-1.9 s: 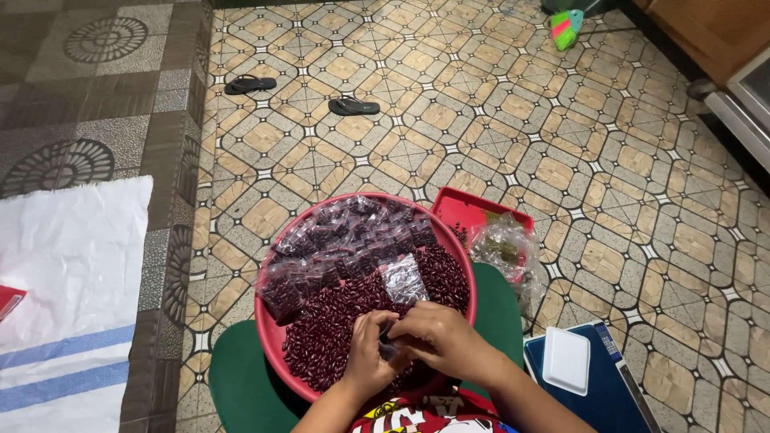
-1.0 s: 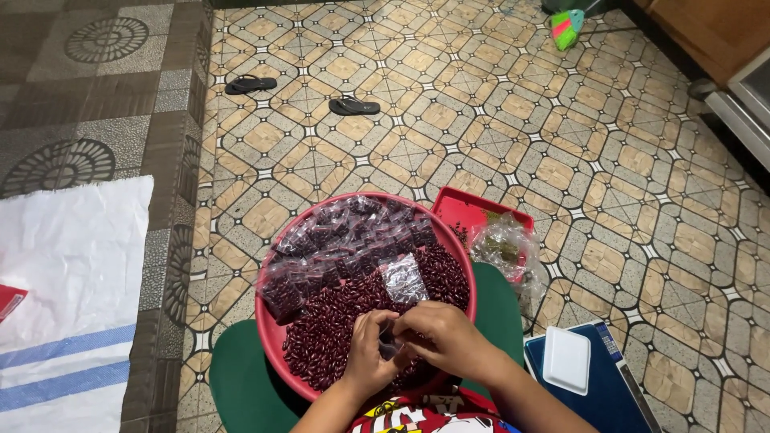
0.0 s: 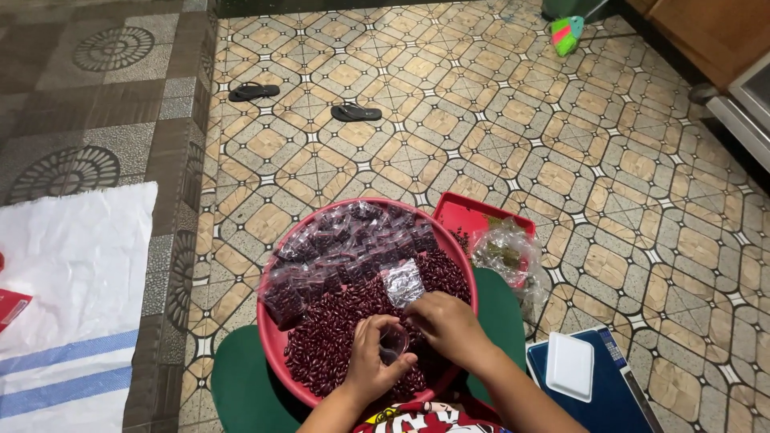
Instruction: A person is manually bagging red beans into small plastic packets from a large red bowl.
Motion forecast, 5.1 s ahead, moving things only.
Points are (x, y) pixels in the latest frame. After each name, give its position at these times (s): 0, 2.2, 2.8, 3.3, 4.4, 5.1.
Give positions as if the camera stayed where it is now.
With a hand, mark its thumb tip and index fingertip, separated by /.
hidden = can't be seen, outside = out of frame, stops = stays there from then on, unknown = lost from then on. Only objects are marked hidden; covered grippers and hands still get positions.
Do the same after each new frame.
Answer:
right hand: (415, 322)/(411, 321) (426, 318)/(422, 314) (418, 314)/(413, 310) (385, 342)/(386, 338) (405, 339)/(400, 333) (403, 342)/(399, 334)

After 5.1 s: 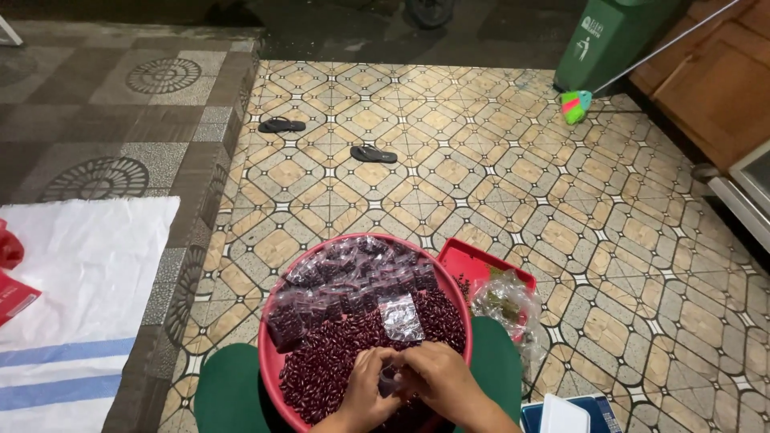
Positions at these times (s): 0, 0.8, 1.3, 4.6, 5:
small clear plastic bean packet: (390, 380) (386, 371) (392, 354) (379, 358) (389, 354)
left hand: (410, 388)/(399, 362) (398, 374)/(393, 355) (401, 374)/(394, 337) unknown
right hand: (398, 373)/(395, 364) (429, 367)/(419, 360) (409, 347)/(403, 339) (391, 361)/(385, 348) (419, 355)/(421, 352)

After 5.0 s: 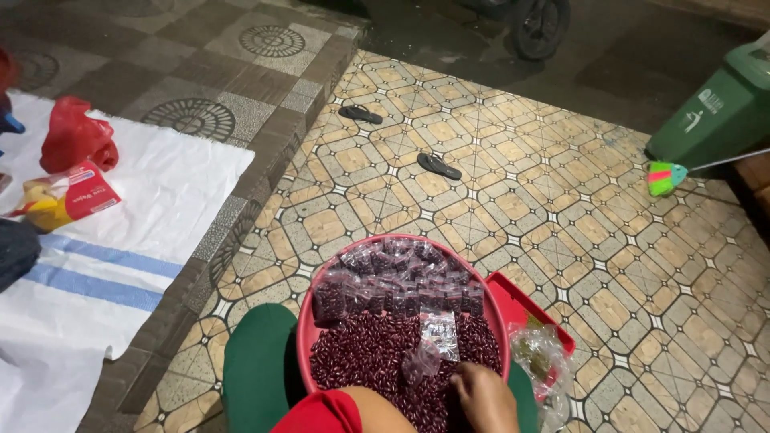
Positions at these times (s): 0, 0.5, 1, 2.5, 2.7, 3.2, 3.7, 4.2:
right hand: (450, 378)/(452, 376) (442, 391)/(439, 387) (453, 380)/(445, 375) (435, 354)/(430, 346) (431, 360)/(426, 350) (429, 360)/(427, 340) (431, 387)/(428, 387) (440, 356)/(440, 348)

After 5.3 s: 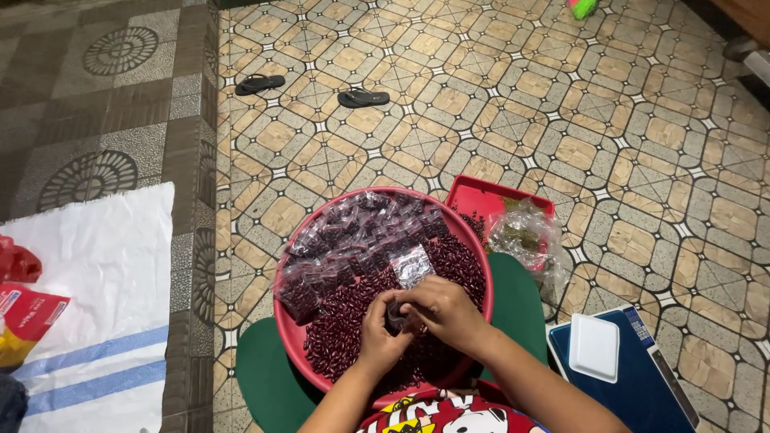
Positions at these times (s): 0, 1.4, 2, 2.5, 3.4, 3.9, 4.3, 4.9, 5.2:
right hand: (401, 309)/(398, 300) (395, 311)/(393, 303) (420, 295)/(418, 290) (437, 318)/(427, 321) (406, 320)/(399, 312) (404, 326)/(394, 315) (391, 318)/(388, 309) (395, 319)/(392, 308) (398, 316)/(393, 305)

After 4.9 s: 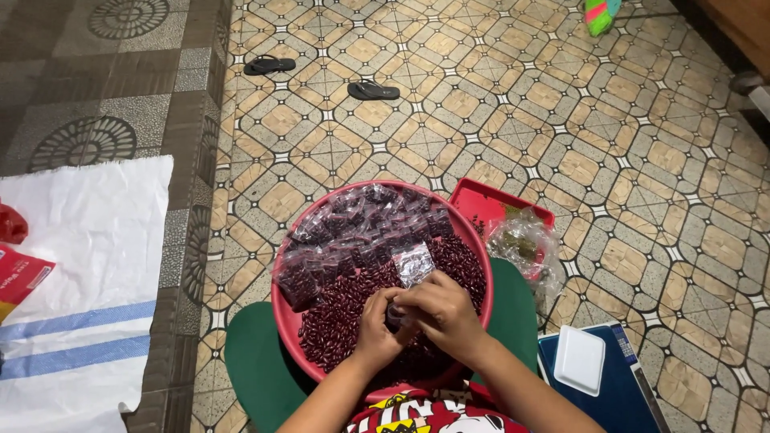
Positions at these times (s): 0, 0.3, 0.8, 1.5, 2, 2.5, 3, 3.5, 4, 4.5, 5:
right hand: (399, 311)/(397, 300) (402, 309)/(399, 297) (396, 314)/(395, 302) (425, 340)/(425, 340) (422, 299)/(420, 291) (405, 308)/(395, 295) (406, 313)/(389, 293) (397, 315)/(389, 286) (429, 324)/(425, 319) (422, 296)/(420, 290) (402, 314)/(397, 301)

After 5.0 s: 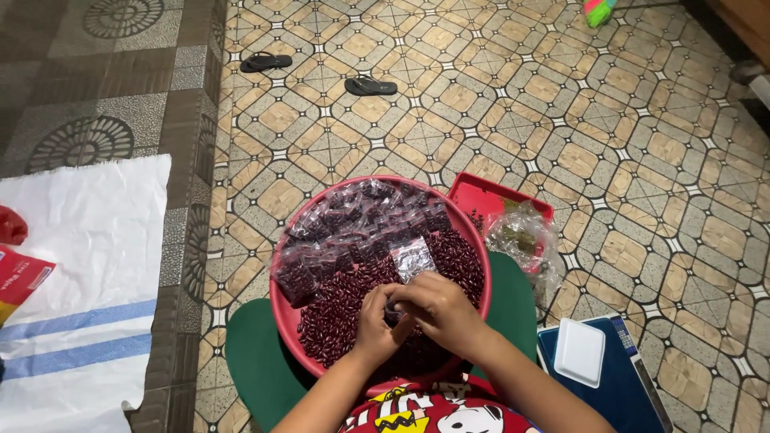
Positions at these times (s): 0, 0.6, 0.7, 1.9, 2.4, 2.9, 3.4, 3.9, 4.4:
right hand: (399, 308)/(394, 295) (400, 305)/(398, 295) (400, 305)/(399, 295) (398, 309)/(388, 290) (406, 294)/(401, 275) (424, 325)/(420, 324) (419, 299)/(414, 290) (415, 302)/(405, 291) (402, 315)/(394, 302)

